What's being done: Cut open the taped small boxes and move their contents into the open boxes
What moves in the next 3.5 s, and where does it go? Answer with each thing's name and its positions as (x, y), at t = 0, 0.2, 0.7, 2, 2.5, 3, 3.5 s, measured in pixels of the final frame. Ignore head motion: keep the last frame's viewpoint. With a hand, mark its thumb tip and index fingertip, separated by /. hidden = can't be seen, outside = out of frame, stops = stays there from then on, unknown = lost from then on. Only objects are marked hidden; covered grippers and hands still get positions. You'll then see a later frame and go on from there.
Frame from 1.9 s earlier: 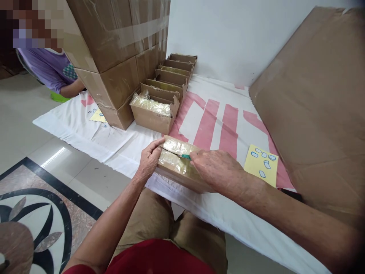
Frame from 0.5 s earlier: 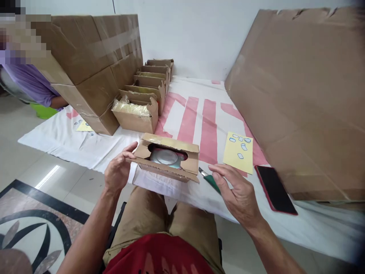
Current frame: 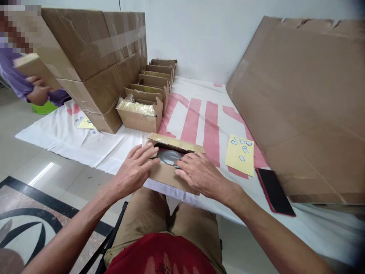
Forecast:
small taped cardboard box: (173, 162) (176, 159) (174, 160) (177, 176) stops
pack of wet wipes: (169, 157) (169, 157) (169, 157) (194, 146) (180, 157) (175, 136) (228, 3)
left hand: (147, 166)/(160, 162) (152, 165)/(164, 165) (148, 162)/(146, 153) (158, 163)/(144, 125) (166, 151)/(163, 141) (148, 131)/(146, 126) (154, 17)/(158, 30)
right hand: (177, 169)/(179, 170) (182, 167)/(188, 168) (188, 164)/(184, 160) (209, 147)/(201, 123) (186, 161)/(192, 130) (197, 167)/(231, 104) (235, 63)/outside

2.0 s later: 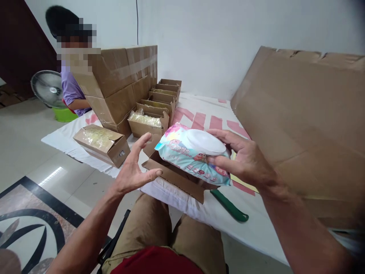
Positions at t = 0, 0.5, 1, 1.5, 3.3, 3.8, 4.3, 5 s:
small taped cardboard box: (178, 174) (178, 174) (178, 174) (178, 174) (192, 175) (194, 175) (177, 163) (180, 168)
pack of wet wipes: (193, 155) (180, 163) (176, 144) (207, 69) (131, 127) (136, 133) (140, 137) (147, 133)
left hand: (162, 168)/(152, 135) (170, 158)/(167, 150) (155, 140)/(154, 136) (165, 64)/(167, 70) (134, 127)/(122, 123) unknown
right hand: (207, 157)/(201, 136) (187, 168)/(193, 142) (195, 172)/(223, 122) (219, 96)/(249, 44) (188, 146)/(181, 142) (185, 148)/(177, 144) (177, 140)/(172, 136) (216, 150)/(209, 154)

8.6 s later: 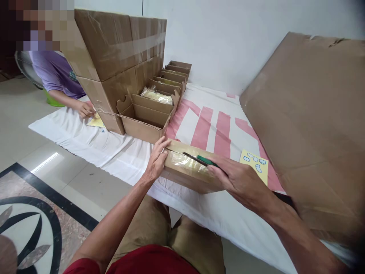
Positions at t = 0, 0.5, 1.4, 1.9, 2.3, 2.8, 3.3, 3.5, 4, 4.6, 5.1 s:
green utility knife: (206, 161) (187, 154) (229, 202) (236, 210) stops
yellow snack box: hidden hidden hidden (188, 168) (188, 168) (191, 162) (242, 184) (237, 172) outside (128, 138) (142, 142)
left hand: (166, 151)/(169, 141) (165, 152)/(170, 143) (166, 158)/(163, 152) (159, 167)/(161, 170) (161, 175)/(171, 172) (163, 175)/(173, 169) (192, 183)/(186, 141) (193, 169)/(183, 136) (264, 50)/outside (114, 155)/(101, 133) (129, 158)/(119, 143)
right hand: (211, 164)/(202, 160) (193, 158)/(195, 160) (232, 205)/(230, 197) (234, 194)/(227, 187) (205, 176)/(196, 172) (199, 165)/(192, 155) (279, 169)/(262, 153) (303, 177)/(290, 140) outside (168, 151)/(167, 123) (158, 142)/(155, 132)

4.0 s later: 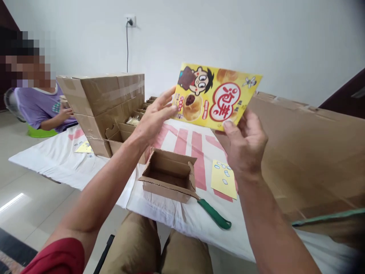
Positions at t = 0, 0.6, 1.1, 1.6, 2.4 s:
yellow snack box: (216, 97) (116, 152) (128, 159) (138, 155) (128, 157)
left hand: (177, 107)/(177, 88) (105, 167)/(95, 152) (116, 174)/(107, 162) (133, 174)/(129, 165) (120, 167)/(114, 161)
right hand: (224, 120)/(234, 103) (144, 158)/(142, 140) (141, 158)/(138, 150) (143, 154)/(148, 148) (135, 160)/(140, 159)

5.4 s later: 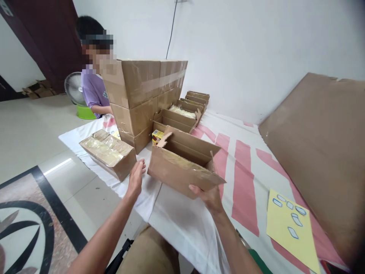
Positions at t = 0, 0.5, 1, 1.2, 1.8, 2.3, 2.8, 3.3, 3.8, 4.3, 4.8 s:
green utility knife: (258, 260) (258, 260) (258, 260) (258, 260) (258, 260) (258, 260) (265, 272) outside (260, 246) (198, 203) (253, 233)
small heavily taped cardboard box: (108, 153) (108, 153) (108, 153) (108, 153) (109, 152) (126, 171) (210, 214) (214, 218) (210, 215) (197, 210) (208, 215)
left hand: (143, 161)/(146, 159) (161, 162)/(150, 151) (144, 174)/(144, 161) (98, 157)/(87, 147) (89, 142)/(83, 138) (89, 167)/(96, 159) (173, 210)/(169, 194) (178, 189)/(180, 184) (176, 198)/(183, 186) (173, 199)/(182, 183) (172, 200)/(179, 184)

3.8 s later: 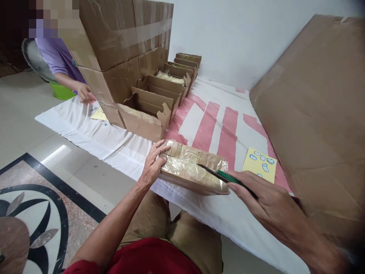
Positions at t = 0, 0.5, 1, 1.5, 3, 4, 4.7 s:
green utility knife: (227, 177) (183, 158) (225, 173) (246, 203) hidden (258, 222) (258, 222)
small heavily taped cardboard box: (193, 167) (184, 166) (191, 169) (191, 168) (190, 176) (195, 180) (195, 187)
green and white carton: hidden hidden hidden hidden (190, 180) (179, 174) (233, 177)
left hand: (164, 159)/(170, 149) (161, 161)/(169, 147) (160, 161)/(167, 148) (161, 158)/(164, 151) (165, 179)/(170, 174) (169, 172)/(170, 154) (199, 183)/(196, 147)
right hand: (232, 182)/(222, 175) (185, 160)/(189, 160) (225, 170)/(238, 180) (250, 208)/(245, 200) (215, 191)/(207, 189) (186, 183)/(184, 180) (255, 184)/(231, 163)

